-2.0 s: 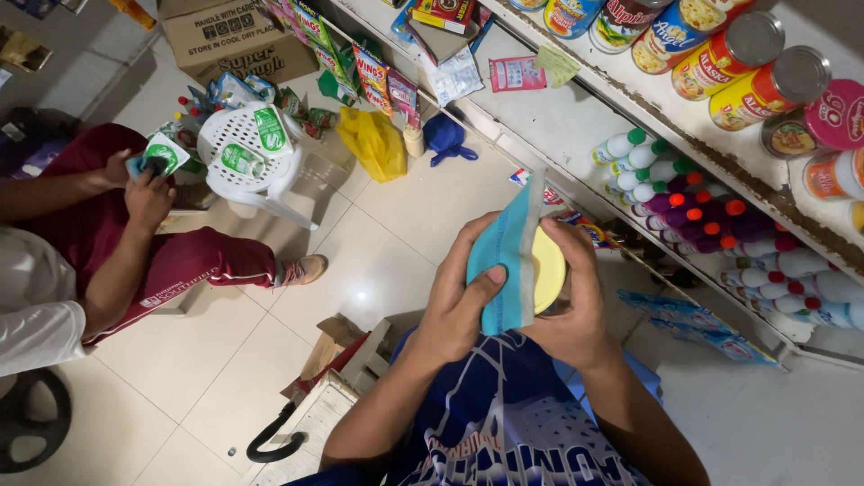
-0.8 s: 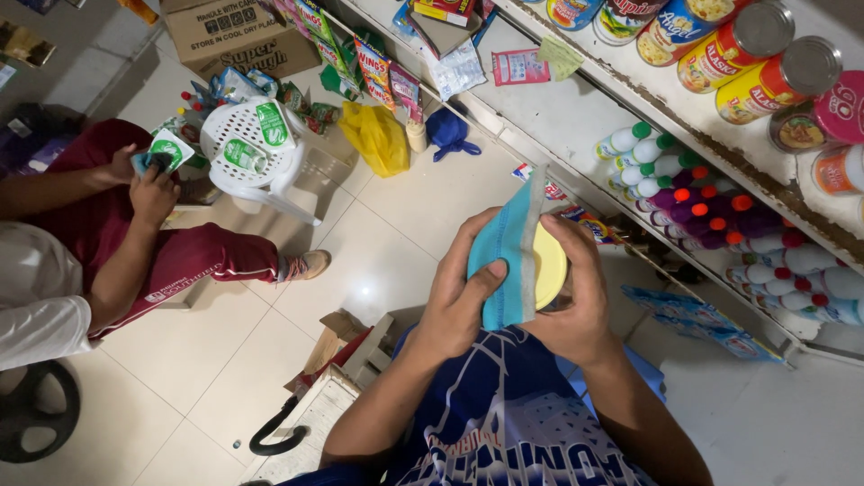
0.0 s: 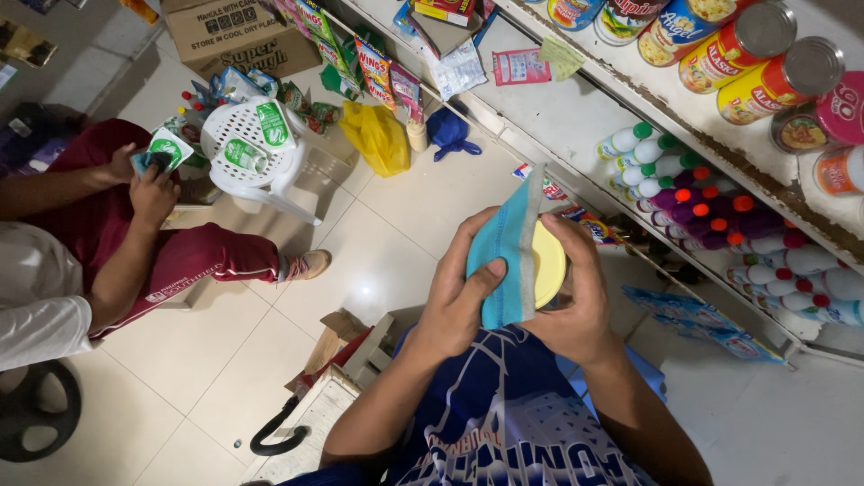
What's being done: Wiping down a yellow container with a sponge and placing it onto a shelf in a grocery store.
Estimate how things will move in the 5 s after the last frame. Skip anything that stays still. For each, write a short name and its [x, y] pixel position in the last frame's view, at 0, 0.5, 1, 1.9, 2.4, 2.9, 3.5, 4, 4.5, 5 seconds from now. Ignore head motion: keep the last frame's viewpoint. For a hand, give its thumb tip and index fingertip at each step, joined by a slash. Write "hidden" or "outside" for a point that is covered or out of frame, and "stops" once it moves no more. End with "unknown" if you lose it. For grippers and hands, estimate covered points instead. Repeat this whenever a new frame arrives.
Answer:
teal sponge cloth: [506, 251] [507, 251] [509, 252] [509, 250] [511, 251] [512, 251] [508, 250] [511, 249] [519, 242] [527, 234]
yellow lidded tub: [547, 265] [547, 264] [549, 264] [548, 263] [550, 264] [551, 264] [549, 264] [551, 263] [559, 252] [569, 238]
right hand: [492, 293]/[550, 217] [495, 291]/[553, 217] [496, 291]/[555, 217] [497, 295]/[558, 217] [498, 294]/[561, 218] [499, 292]/[562, 217] [499, 293]/[567, 216] [500, 298]/[580, 214] [512, 288]/[593, 209] [523, 269]/[611, 196]

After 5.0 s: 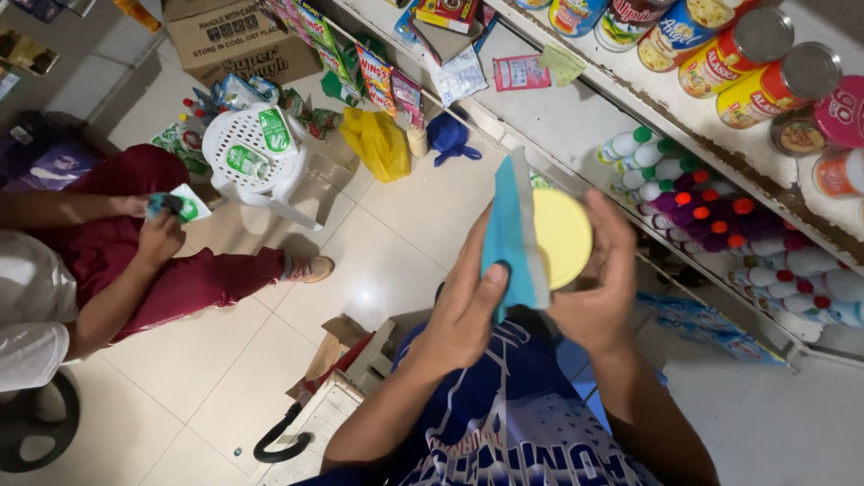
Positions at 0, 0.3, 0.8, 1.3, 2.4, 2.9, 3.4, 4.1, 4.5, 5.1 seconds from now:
teal sponge cloth: [514, 236] [496, 254] [489, 257] [444, 263] [480, 236] [490, 243] [499, 235] [491, 233] [479, 238] [496, 234]
yellow lidded tub: [558, 239] [537, 268] [526, 276] [494, 264] [531, 228] [534, 231] [530, 247] [520, 255] [510, 261] [529, 249]
left hand: [498, 266]/[498, 195] [487, 271]/[491, 207] [457, 275]/[480, 212] [422, 298]/[436, 228] [460, 286]/[461, 214] [459, 277]/[468, 208] [458, 262]/[476, 199] [441, 255]/[465, 196] [433, 256]/[463, 192] [449, 252]/[477, 195]
right hand: [514, 271]/[598, 197] [494, 301]/[565, 216] [499, 309]/[544, 215] [480, 303]/[508, 206] [501, 273]/[561, 178] [504, 265]/[557, 177] [505, 283]/[558, 190] [494, 288]/[539, 197] [491, 293]/[528, 202] [505, 282]/[552, 191]

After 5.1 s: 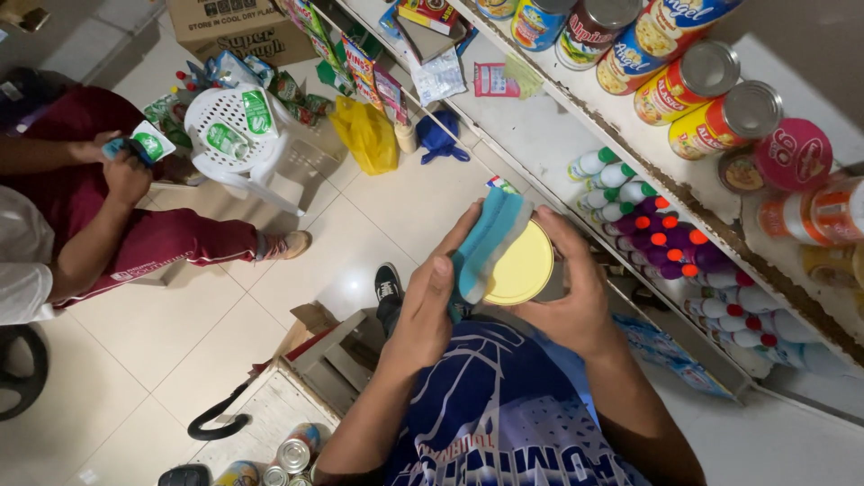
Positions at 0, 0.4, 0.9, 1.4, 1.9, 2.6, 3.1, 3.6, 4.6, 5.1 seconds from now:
yellow lidded tub: [518, 262] [518, 263] [513, 270] [517, 268] [517, 266] [514, 266] [517, 263] [519, 265] [528, 262] [539, 246]
right hand: [491, 292]/[546, 208] [493, 294]/[546, 210] [486, 302]/[539, 216] [485, 299]/[538, 217] [484, 299]/[539, 216] [485, 299]/[536, 212] [488, 293]/[557, 200] [491, 297]/[551, 208] [489, 306]/[552, 200] [501, 294]/[568, 195]

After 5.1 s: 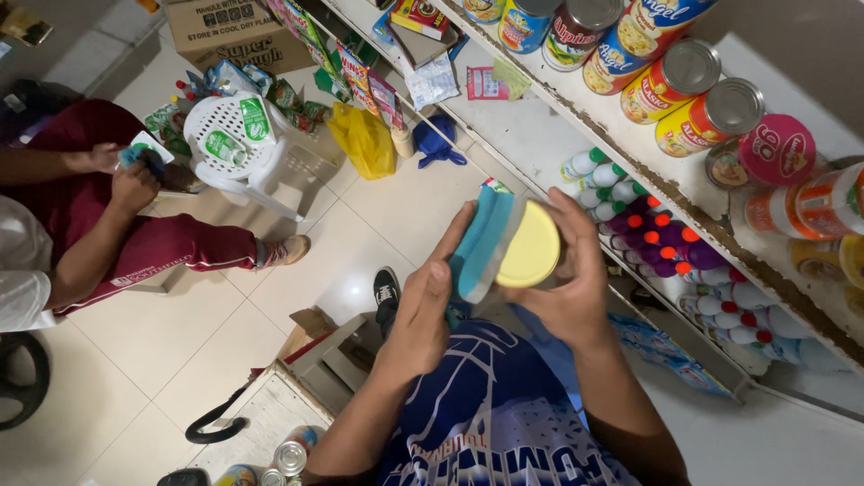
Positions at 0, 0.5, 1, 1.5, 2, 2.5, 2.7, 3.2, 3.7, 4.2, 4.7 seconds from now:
teal sponge cloth: [485, 244] [479, 240] [484, 241] [521, 242] [567, 250] [601, 246] [574, 253] [426, 254] [382, 249] [453, 234] [611, 263]
yellow lidded tub: [528, 244] [522, 242] [524, 240] [524, 213] [633, 249] [642, 250] [612, 265] [477, 241] [431, 232] [509, 220] [679, 263]
left hand: [436, 259]/[467, 200] [431, 259]/[453, 197] [447, 261]/[472, 196] [537, 306]/[552, 236] [537, 258]/[566, 218] [580, 253]/[603, 213] [539, 245]/[578, 211] [404, 267]/[424, 203] [354, 262]/[367, 203] [439, 255]/[448, 195] [588, 275]/[611, 245]
right hand: [491, 293]/[554, 193] [488, 287]/[551, 197] [503, 268]/[559, 199] [501, 276]/[581, 195] [592, 290]/[689, 229] [596, 283]/[692, 243] [624, 295]/[637, 226] [469, 280]/[507, 201] [432, 278]/[482, 206] [468, 263]/[556, 195] [619, 277]/[724, 263]

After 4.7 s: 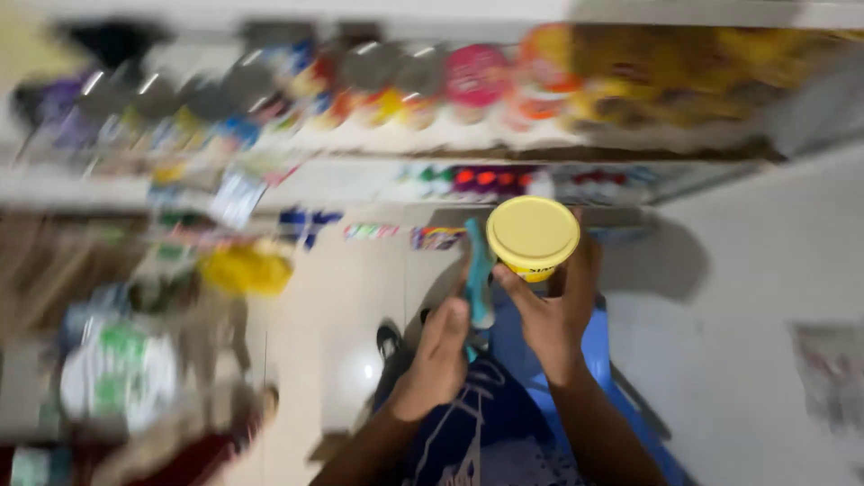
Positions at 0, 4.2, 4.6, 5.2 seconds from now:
teal sponge cloth: [478, 277] hidden [429, 308] [273, 475]
yellow lidded tub: [533, 236] outside outside hidden
right hand: [499, 274]/[563, 218] [808, 167]/outside [522, 291]/[561, 228] [303, 451]/[265, 407]

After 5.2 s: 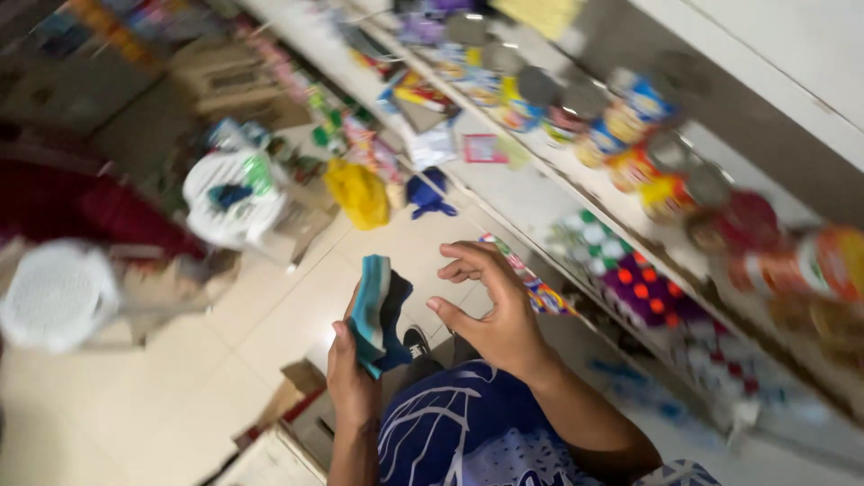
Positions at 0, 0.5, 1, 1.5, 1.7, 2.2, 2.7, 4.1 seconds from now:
teal sponge cloth: [377, 315] outside outside outside outside outside outside outside
left hand: [337, 325]/[366, 288] outside/[229, 466] outside outside outside outside outside outside
right hand: [433, 306]/[442, 251] [279, 461]/[251, 420] outside outside outside outside outside outside

